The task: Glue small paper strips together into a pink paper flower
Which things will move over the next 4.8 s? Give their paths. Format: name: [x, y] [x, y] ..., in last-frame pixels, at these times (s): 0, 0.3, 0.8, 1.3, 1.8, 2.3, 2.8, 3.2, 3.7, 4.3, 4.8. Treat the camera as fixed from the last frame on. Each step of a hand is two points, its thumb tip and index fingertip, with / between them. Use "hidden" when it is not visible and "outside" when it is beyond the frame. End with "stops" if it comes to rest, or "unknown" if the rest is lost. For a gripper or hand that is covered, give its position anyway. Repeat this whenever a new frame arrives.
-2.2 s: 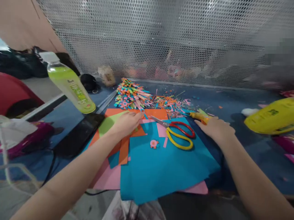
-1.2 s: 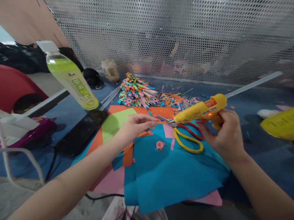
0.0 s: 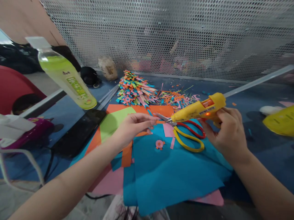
yellow hot glue gun: [202, 109] [202, 109] [207, 101] [212, 112] [215, 116] stops
pink paper flower: [159, 145] [159, 145] [159, 145] [159, 145] [159, 144] [166, 141] [175, 131] [174, 136] [172, 138] [171, 139] [171, 140]
small orange paper strip: [160, 122] [159, 122] [161, 123] [157, 115] [153, 115] [157, 119] [158, 123] [165, 131] [161, 132] [162, 133] [162, 134]
left hand: [157, 121]/[156, 121] [157, 122]/[156, 122] [157, 123]/[156, 122] [154, 118]/[152, 115] [152, 116]/[151, 114] [156, 119]/[155, 115] [158, 120]/[156, 122] [163, 130]/[163, 120] [165, 133]/[164, 123] [166, 135]/[165, 125] [167, 135]/[168, 122]
right hand: [199, 121]/[208, 109] [198, 122]/[208, 110] [203, 115]/[214, 103] [206, 114]/[218, 110] [160, 148]/[160, 139] [162, 146]/[162, 141] [175, 136]/[181, 129] [175, 138]/[179, 127] [175, 140]/[178, 130] [174, 142]/[177, 131] [174, 142]/[176, 132]

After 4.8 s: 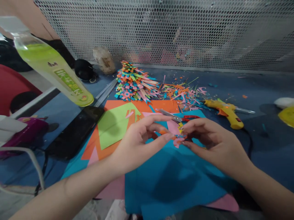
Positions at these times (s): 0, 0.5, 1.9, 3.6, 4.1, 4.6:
red and yellow handled scissors: [183, 123] [183, 123] [183, 123] [187, 126] [189, 127] [188, 134]
pink paper flower: [179, 141] [179, 141] [177, 151] [153, 111] [142, 101] [156, 109]
small orange paper strip: [167, 134] [168, 134] [169, 158] [159, 120] [143, 114] [154, 117]
left hand: [175, 135]/[174, 119] [175, 135]/[174, 121] [180, 153]/[175, 128] [156, 112]/[153, 109] [145, 103]/[144, 96] [155, 111]/[157, 104]
right hand: [182, 143]/[184, 131] [181, 143]/[183, 131] [199, 163]/[184, 159] [198, 134]/[191, 127] [187, 132]/[194, 125] [182, 139]/[185, 129]

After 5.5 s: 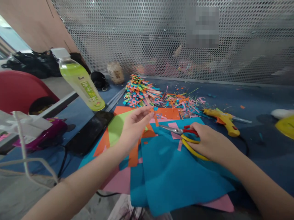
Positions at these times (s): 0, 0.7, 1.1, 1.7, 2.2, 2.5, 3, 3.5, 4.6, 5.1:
yellow hot glue gun: [223, 119] [220, 116] [227, 110] [210, 106] [206, 111] [203, 111] [204, 111] [202, 112] [199, 114] [200, 107]
pink paper flower: [154, 112] [158, 114] [160, 115] [161, 121] [160, 122] [160, 122] [160, 122] [160, 122] [160, 121] [156, 115]
small orange paper strip: [156, 120] [161, 121] [163, 122] [166, 127] [165, 128] [165, 128] [165, 127] [165, 127] [165, 128] [159, 120]
left hand: [155, 113]/[154, 108] [157, 113]/[153, 111] [159, 115]/[155, 114] [162, 120]/[158, 120] [161, 120]/[158, 120] [162, 120]/[158, 120] [161, 119]/[157, 120] [161, 119]/[158, 120] [161, 119]/[157, 119] [154, 112]/[151, 113]
right hand: [185, 139]/[191, 136] [211, 120]/[221, 121] [223, 112]/[232, 114] [203, 124]/[225, 104] [202, 124]/[220, 107] [201, 126]/[217, 109] [203, 125]/[219, 109] [202, 125]/[220, 111] [204, 125]/[218, 115] [206, 120]/[214, 105]

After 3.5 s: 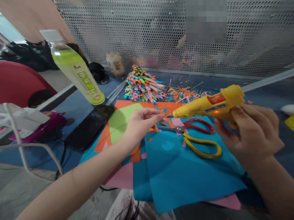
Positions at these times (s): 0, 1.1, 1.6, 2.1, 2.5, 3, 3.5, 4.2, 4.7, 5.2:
yellow hot glue gun: [214, 106] [210, 108] [211, 100] [212, 107] [218, 110] stops
pink paper flower: [165, 116] [165, 116] [160, 108] [168, 116] [178, 125] [180, 126] [184, 132] [183, 133] [185, 131] [183, 136]
small orange paper strip: [170, 122] [170, 122] [164, 114] [173, 123] [180, 133] [182, 134] [185, 131] [182, 133] hidden hidden
left hand: [167, 113]/[162, 115] [167, 113]/[162, 113] [159, 105]/[155, 107] [167, 113]/[163, 114] [177, 122]/[172, 121] [179, 125]/[174, 123] [183, 131]/[178, 129] [181, 130]/[177, 125] [179, 124]/[177, 123] [182, 133]/[180, 121]
right hand: [211, 120]/[238, 103] [213, 121]/[238, 109] [215, 115]/[228, 98] [203, 111]/[210, 106] [183, 135]/[183, 137] [182, 139]/[188, 142] [181, 139]/[190, 144] [191, 134]/[184, 126] [185, 134]/[186, 137] [184, 137]/[182, 139]

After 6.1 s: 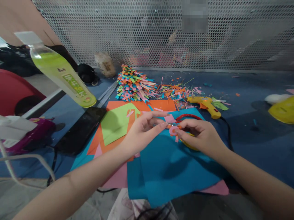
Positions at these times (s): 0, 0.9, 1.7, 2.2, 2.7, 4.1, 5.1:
pink paper flower: [174, 131] [173, 132] [174, 128] [168, 120] [167, 119] [172, 134] [169, 155]
left hand: [170, 122]/[169, 116] [171, 126]/[168, 117] [173, 132]/[168, 116] [169, 123]/[162, 115] [167, 121]/[160, 115] [171, 133]/[168, 125] [172, 123]/[160, 105]
right hand: [174, 132]/[175, 135] [174, 133]/[175, 137] [173, 131]/[175, 134] [176, 132]/[175, 135] [187, 130]/[186, 133] [196, 101]/[201, 110] [164, 116]/[168, 112]

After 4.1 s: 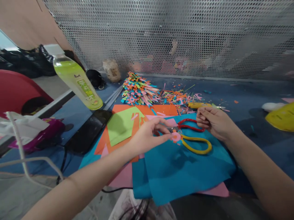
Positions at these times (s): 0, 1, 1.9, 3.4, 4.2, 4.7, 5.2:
pink paper flower: [175, 137] [172, 156] stops
left hand: [174, 136]/[171, 128] [176, 126]/[165, 110] [177, 130]/[164, 106] [169, 128]/[171, 112] [165, 121]/[162, 107] [169, 125]/[173, 114] [168, 126]/[174, 118]
right hand: [197, 107]/[202, 115] [169, 120]/[172, 116] [178, 116]/[172, 111] [173, 124]/[174, 121] [177, 121]/[174, 114] [173, 126]/[173, 121] [174, 125]/[168, 119]

